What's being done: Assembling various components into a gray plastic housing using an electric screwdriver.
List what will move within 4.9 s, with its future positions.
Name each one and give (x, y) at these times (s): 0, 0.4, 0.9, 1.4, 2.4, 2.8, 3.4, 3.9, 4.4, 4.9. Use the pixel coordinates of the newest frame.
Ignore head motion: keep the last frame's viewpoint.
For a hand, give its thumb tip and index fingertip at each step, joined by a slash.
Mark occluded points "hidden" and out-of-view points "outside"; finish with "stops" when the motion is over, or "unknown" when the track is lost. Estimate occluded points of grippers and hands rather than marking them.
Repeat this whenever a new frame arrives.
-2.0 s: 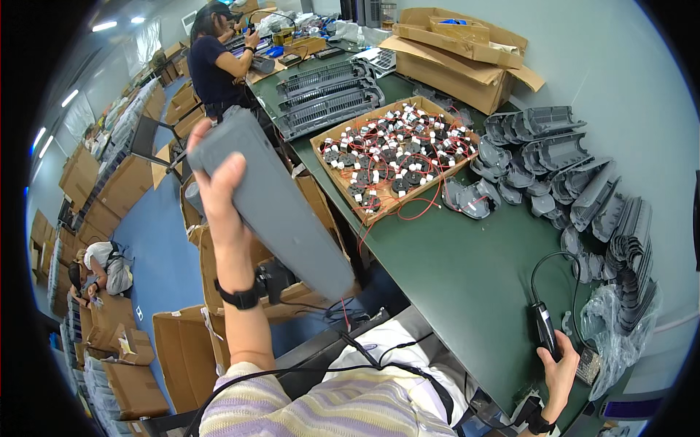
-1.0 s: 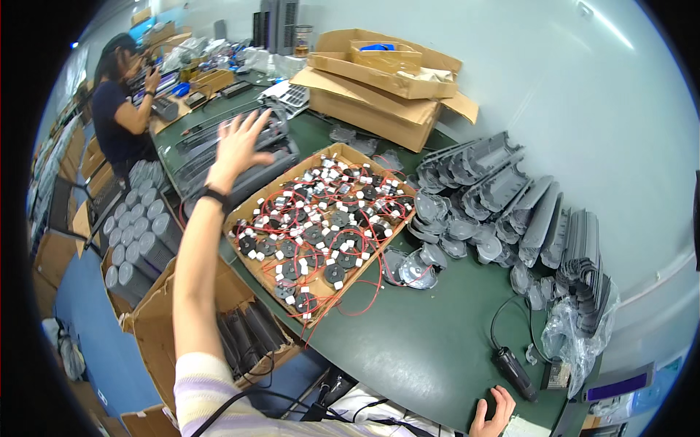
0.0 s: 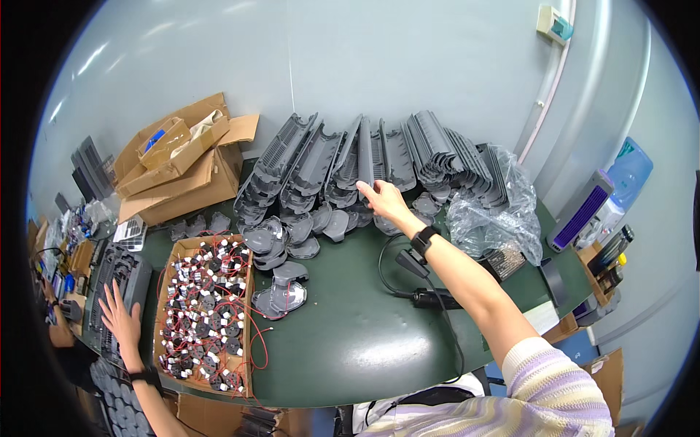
gray slotted housing shell: (365, 156) (382, 160) (370, 316) (376, 339) (374, 323) (371, 323) (383, 330) stops
small motor with red wires: hidden hidden hidden hidden hidden (147, 254) (329, 345) (429, 355) (458, 370) (420, 369)
left hand: (129, 310)/(111, 280) (222, 385)/(191, 345) (373, 318)/(356, 299) (369, 375)/(354, 354) (210, 258)/(206, 253) (138, 233)/(147, 238) (334, 337)/(328, 321) (423, 363)/(429, 333) (469, 374)/(469, 345) (425, 358)/(429, 349)
right hand: (357, 184)/(367, 191) (398, 188)/(391, 194) (425, 366)/(414, 349) (445, 361)/(437, 351) (442, 333)/(441, 309) (441, 336)/(436, 310) (448, 343)/(449, 317) (415, 368)/(401, 339) (459, 352)/(436, 334) (564, 290)/(565, 284)

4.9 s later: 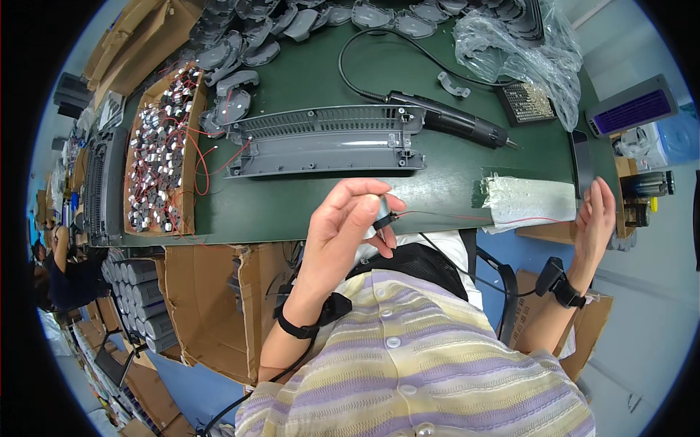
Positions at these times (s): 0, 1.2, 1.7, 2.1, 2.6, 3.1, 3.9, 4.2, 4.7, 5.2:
gray slotted housing shell: (326, 142) (348, 192) (347, 204) (347, 206) (347, 210) (343, 194) (346, 199) (345, 204) (344, 202) (345, 189)
small motor with red wires: (378, 212) (493, 181) (444, 178) (446, 179) (446, 168) (443, 171) (448, 177) (443, 176) (439, 189) (435, 174)
left hand: (367, 196)/(381, 183) (404, 210)/(427, 145) (407, 213)/(421, 141) (408, 213)/(422, 145) (404, 208)/(416, 147) (407, 202)/(412, 143) (409, 214)/(433, 155) (408, 216)/(430, 160) (415, 217)/(430, 165) (410, 207)/(424, 153)
right hand: (594, 185)/(595, 178) (493, 176)/(493, 166) (440, 176)/(449, 169) (441, 176)/(452, 172) (436, 165)/(450, 158) (449, 192)/(445, 158) (445, 192)/(454, 163) (445, 192)/(455, 166) (444, 199)/(448, 175) (470, 139)/(468, 122)

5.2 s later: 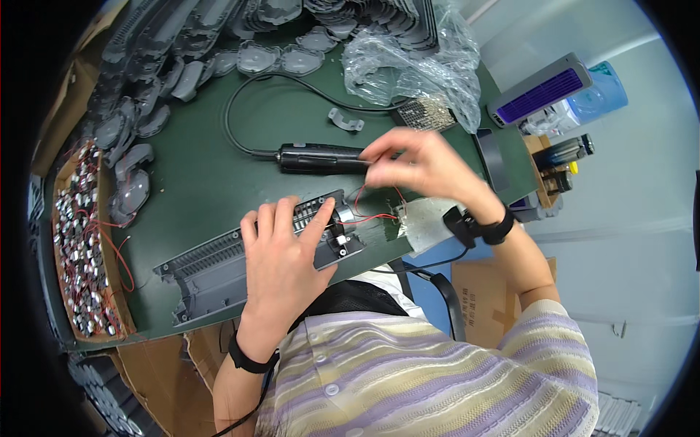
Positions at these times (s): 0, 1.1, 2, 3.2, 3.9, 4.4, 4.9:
black electric screwdriver: (334, 160) (334, 160) (334, 160) (487, 98) (498, 91) (491, 85) (483, 82)
gray slotted housing shell: (260, 257) (272, 257) (266, 260) (276, 256) (293, 247) (300, 236) (302, 236)
small curved gray bracket: (346, 121) (369, 209) (344, 209) (367, 216) stops
left hand: (328, 257)/(328, 203) (212, 241)/(199, 222) (339, 233)/(334, 205) (339, 251)/(360, 207) (355, 249)/(378, 198) (365, 239)/(388, 187) (367, 239)/(391, 187)
right hand: (372, 176)/(367, 157) (379, 219)/(374, 213) (352, 220)/(348, 200) (526, 101)/(448, 93) (539, 114)/(469, 80) (520, 110)/(456, 78) (513, 102)/(453, 77)

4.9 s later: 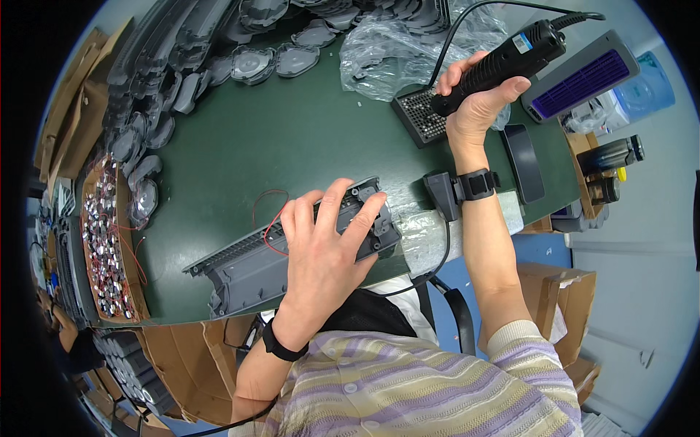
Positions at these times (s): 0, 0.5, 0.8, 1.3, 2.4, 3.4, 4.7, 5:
black electric screwdriver: (500, 68) (505, 124) (491, 116) (488, 137) (505, 77) (480, 135) (459, 159) (425, 89)
gray slotted housing shell: (293, 246) (291, 253) (294, 250) (293, 252) hidden (276, 239) (277, 238) (265, 235)
right hand: (538, 92)/(467, 63) (582, 167)/(483, 106) (569, 161)/(453, 105) (559, 197)/(434, 123) (547, 100)/(472, 73) (565, 166)/(446, 121) (547, 211)/(405, 156) (459, 59)/(400, 84)

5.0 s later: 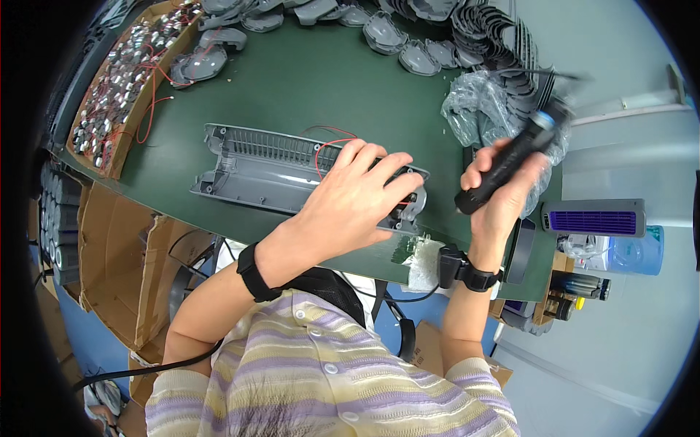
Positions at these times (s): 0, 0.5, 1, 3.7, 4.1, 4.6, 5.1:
black electric screwdriver: (512, 158) (425, 164) stops
gray slotted housing shell: (308, 177) (275, 189) (281, 198) (288, 166) (282, 168) (284, 174) (284, 176)
left hand: (381, 224)/(416, 180) (321, 217)/(299, 212) (351, 236)/(384, 185) (253, 193)/(290, 174) (263, 184)/(304, 168) (270, 192)/(312, 183) (281, 210)/(324, 189)
right hand: (547, 157)/(496, 141) (428, 177)/(437, 169) (400, 194)/(394, 210) (378, 202)/(392, 161) (373, 208)/(384, 163) (373, 234)/(369, 199) (367, 228)/(372, 198)

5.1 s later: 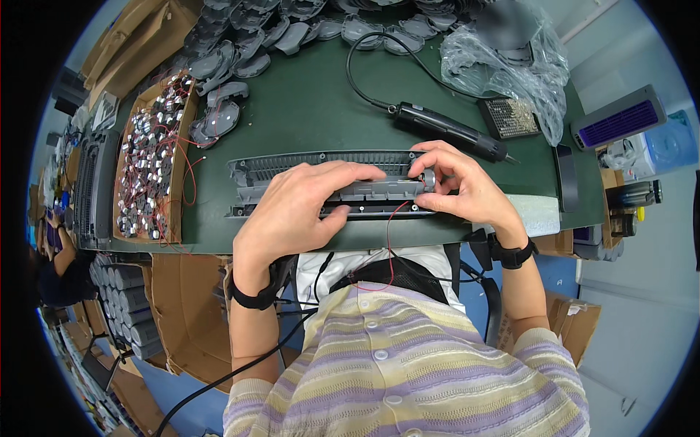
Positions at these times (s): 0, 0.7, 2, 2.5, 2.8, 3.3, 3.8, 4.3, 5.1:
black electric screwdriver: (452, 131) (452, 131) (452, 131) (452, 131) (452, 131) (491, 72) (576, 99) (568, 95) (583, 103)
gray slotted housing shell: (331, 184) (325, 180) (313, 183) (325, 178) (327, 181) (331, 181) (391, 166) stops
long gray plastic insert: (337, 192) (324, 176) (312, 174) (327, 187) (331, 188) (338, 188) (397, 174) stops
left hand: (340, 211)/(370, 180) (353, 207)/(349, 201) (239, 195)/(230, 202) (263, 199)/(242, 181) (340, 216)/(343, 180) (345, 211)/(339, 185) (406, 199)/(397, 179) (407, 201)/(404, 177) (416, 195)/(408, 176)
right hand: (419, 201)/(414, 174) (416, 189)/(411, 169) (415, 193)/(401, 137) (393, 200)/(378, 178) (451, 152)/(455, 123) (500, 117)/(492, 111) (605, 122)/(551, 89) (594, 115)/(541, 89) (617, 141)/(562, 90)

